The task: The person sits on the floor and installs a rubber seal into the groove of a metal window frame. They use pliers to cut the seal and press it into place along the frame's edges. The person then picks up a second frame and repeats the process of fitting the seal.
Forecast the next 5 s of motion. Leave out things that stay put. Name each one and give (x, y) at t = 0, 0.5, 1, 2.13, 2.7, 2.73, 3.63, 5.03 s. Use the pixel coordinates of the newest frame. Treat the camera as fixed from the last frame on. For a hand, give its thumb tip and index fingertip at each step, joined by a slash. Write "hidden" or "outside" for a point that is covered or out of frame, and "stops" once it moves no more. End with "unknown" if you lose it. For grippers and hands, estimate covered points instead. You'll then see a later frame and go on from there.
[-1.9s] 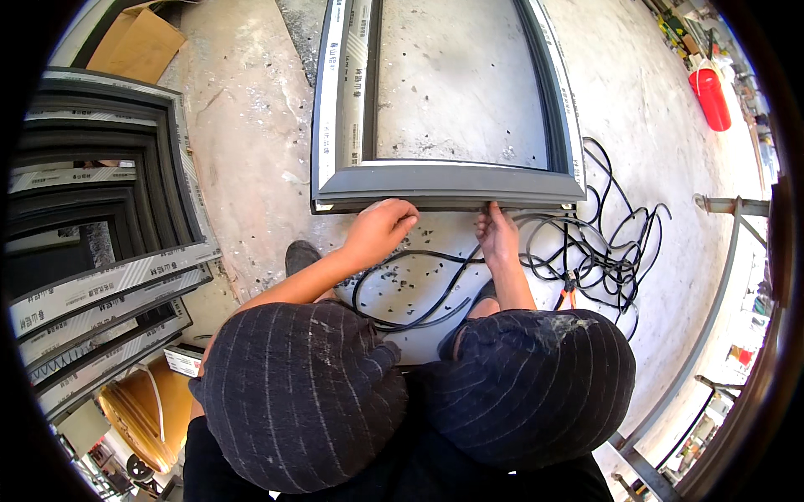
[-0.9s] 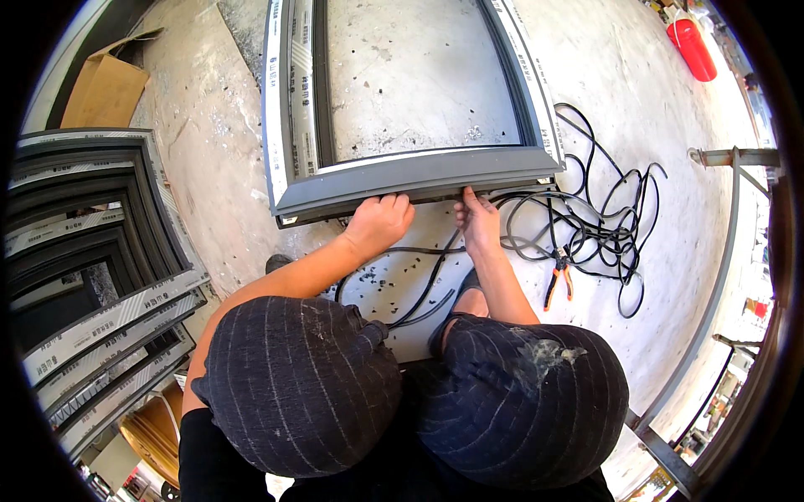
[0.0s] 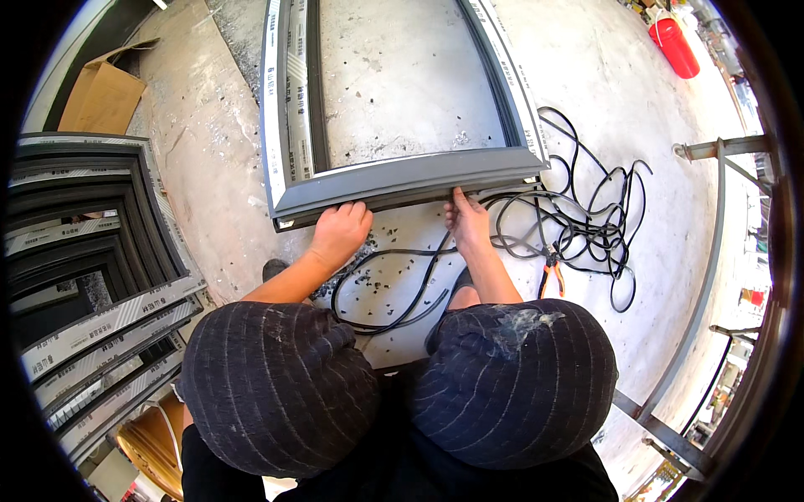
dark grey metal window frame with white tape: (402, 90) (399, 92) (400, 93) (404, 95) (407, 93) (408, 93) (405, 97) (383, 68)
left hand: (362, 226)/(360, 222) (361, 227)/(360, 224) (361, 227)/(361, 223) (362, 227)/(362, 223) (359, 225)/(359, 221) (359, 225)/(359, 221) (361, 225)/(361, 223) (326, 228)/(326, 226)
right hand: (457, 188)/(451, 199) (438, 196)/(441, 204) (420, 201)/(421, 208) (450, 195)/(452, 201) (440, 196)/(443, 201) (440, 195)/(443, 200) (488, 188)/(484, 194) (513, 177)/(508, 183)

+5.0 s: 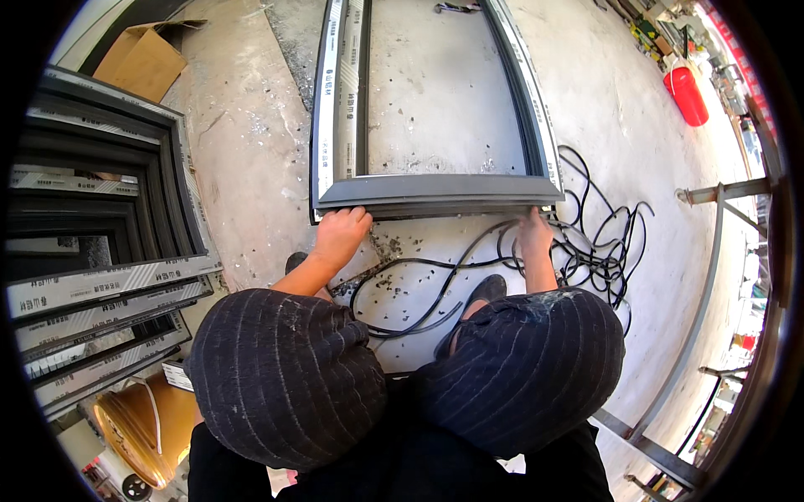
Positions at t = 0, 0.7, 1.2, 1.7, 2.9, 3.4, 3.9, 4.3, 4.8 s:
dark grey metal window frame with white tape: (436, 90) (431, 85) (418, 78) (349, 91) (347, 97) (349, 92) (350, 97) (348, 100) (374, 100)
left hand: (363, 227)/(363, 225) (366, 230)/(365, 226) (354, 210)/(343, 223) (214, 158)/(212, 162) (298, 198)/(278, 213) (257, 173)/(250, 193) (277, 183)/(272, 202) stops
right hand: (534, 207)/(529, 212) (557, 177)/(562, 189) (516, 215)/(523, 185) (341, 203)/(346, 189) (399, 107)/(418, 116) (475, 116)/(480, 113) (534, 123)/(516, 137) (527, 115)/(513, 119) (533, 117)/(513, 127)

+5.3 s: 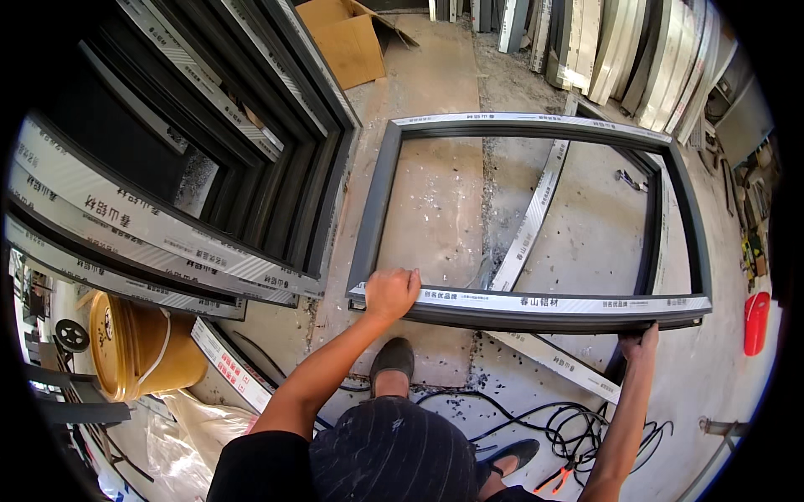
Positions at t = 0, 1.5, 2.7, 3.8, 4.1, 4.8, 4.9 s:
dark grey metal window frame with white tape: (534, 216) (247, 123) stops
dark grey metal window frame with white tape: (593, 241) (593, 241) (593, 256) (579, 242) (591, 257) (586, 260) (587, 262)
left hand: (416, 273)/(406, 283) (426, 324)/(427, 315) (445, 338)/(452, 316) (263, 371)/(229, 383) (307, 362)/(296, 342) (466, 306)/(460, 307) (466, 304)/(460, 308)
right hand: (656, 315)/(640, 306) (616, 332)/(621, 322) (599, 394)/(604, 385) (596, 391)/(603, 376) (599, 396)/(602, 384) (586, 393)/(593, 382) (583, 394)/(593, 384)

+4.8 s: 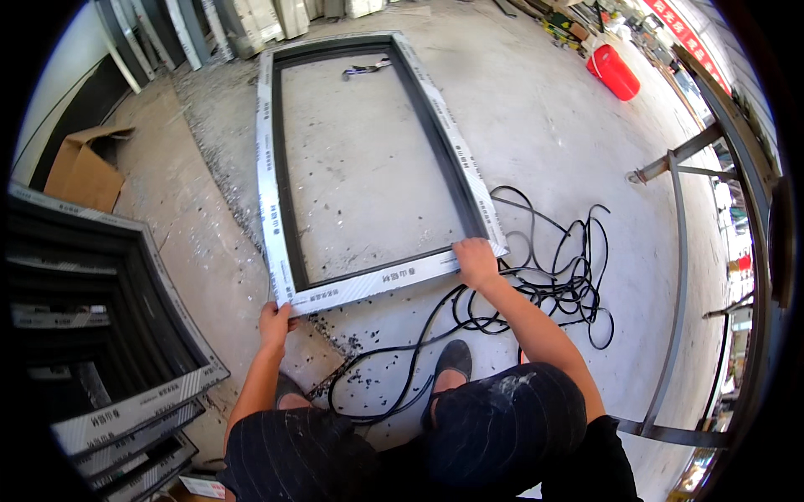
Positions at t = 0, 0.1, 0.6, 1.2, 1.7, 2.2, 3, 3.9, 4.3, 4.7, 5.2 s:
dark grey metal window frame with white tape: (371, 166) (373, 166) (338, 131) (401, 73) (499, 131) (470, 162) (402, 175) (339, 199) (335, 197) (329, 191) (323, 196)
left hand: (286, 303)/(287, 306) (283, 302)/(285, 308) (177, 232)/(178, 233) (461, 159)/(453, 147) (478, 313)/(484, 250) (375, 284)/(388, 317) (278, 248)/(308, 261) (231, 304)/(242, 305) (223, 298)/(237, 301) (217, 297)/(230, 303) (187, 256)/(191, 262)
right hand: (465, 268)/(461, 254) (463, 272)/(462, 256) (411, 271)/(428, 252) (366, 282)/(371, 249) (616, 196)/(573, 172) (591, 261)/(572, 247) (471, 268)/(435, 266) (349, 318)/(340, 322) (477, 322)/(473, 320) (555, 368)/(553, 368) (480, 343)/(481, 336)

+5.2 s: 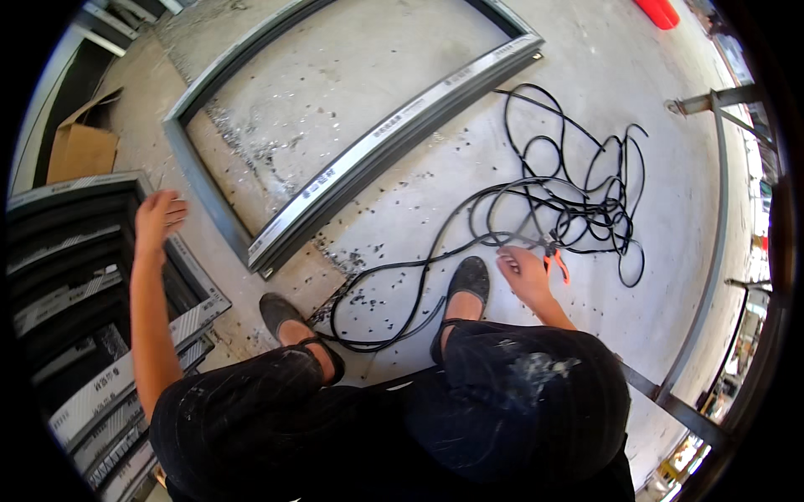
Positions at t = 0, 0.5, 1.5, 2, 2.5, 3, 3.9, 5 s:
dark grey metal window frame with white tape: (339, 100) (339, 100) (339, 100) (339, 100) (339, 100) (339, 100) (339, 100) (313, 93)
long black rubber seal strip: (553, 207) (534, 217) (438, 134) (382, 96) (370, 121) (360, 145) (419, 229) (282, 260)
short grey aluminium bar with blue-printed tape: hidden hidden outside outside outside (280, 496) (290, 461) outside
left hand: (168, 191)/(176, 196) (207, 233)/(219, 239) (268, 341)/(273, 335) (265, 457)/(263, 455) (294, 487)/(297, 487) (298, 498)/(294, 494) (300, 466)/(313, 470) outside
right hand: (501, 263)/(502, 254) (443, 311)/(438, 304) unknown

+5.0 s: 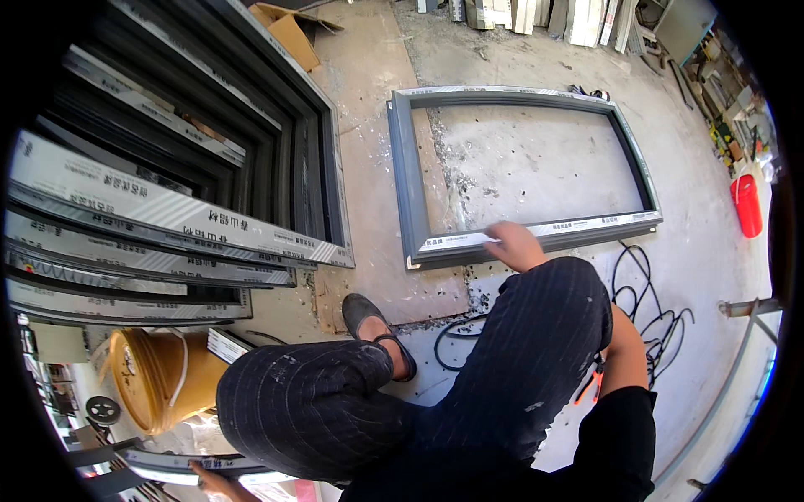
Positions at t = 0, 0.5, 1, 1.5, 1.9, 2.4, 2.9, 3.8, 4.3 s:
dark grey metal window frame with white tape: (521, 169) (543, 175) (534, 171) (506, 113) (513, 117) (523, 139) (514, 152) (518, 159) (525, 167)
short grey aluminium bar with blue-printed tape: (201, 467) (101, 236) (395, 88) (353, 138) (439, 142) (516, 152) stops
left hand: (192, 453)/(202, 464) (172, 330)/(100, 313) (387, 132)/(337, 103) (375, 151)/(334, 150) (475, 166)/(469, 170) (401, 202)/(427, 214) (410, 217)/(418, 221) (409, 226)/(411, 229) (402, 224)/(406, 227)
right hand: (493, 246)/(494, 235) (443, 258)/(451, 239) (452, 234)/(466, 247) (541, 176)/(559, 201) (555, 217)/(568, 238) (490, 214)/(503, 232) (462, 224)/(473, 236) (566, 246)/(569, 226) (564, 262)/(570, 242)

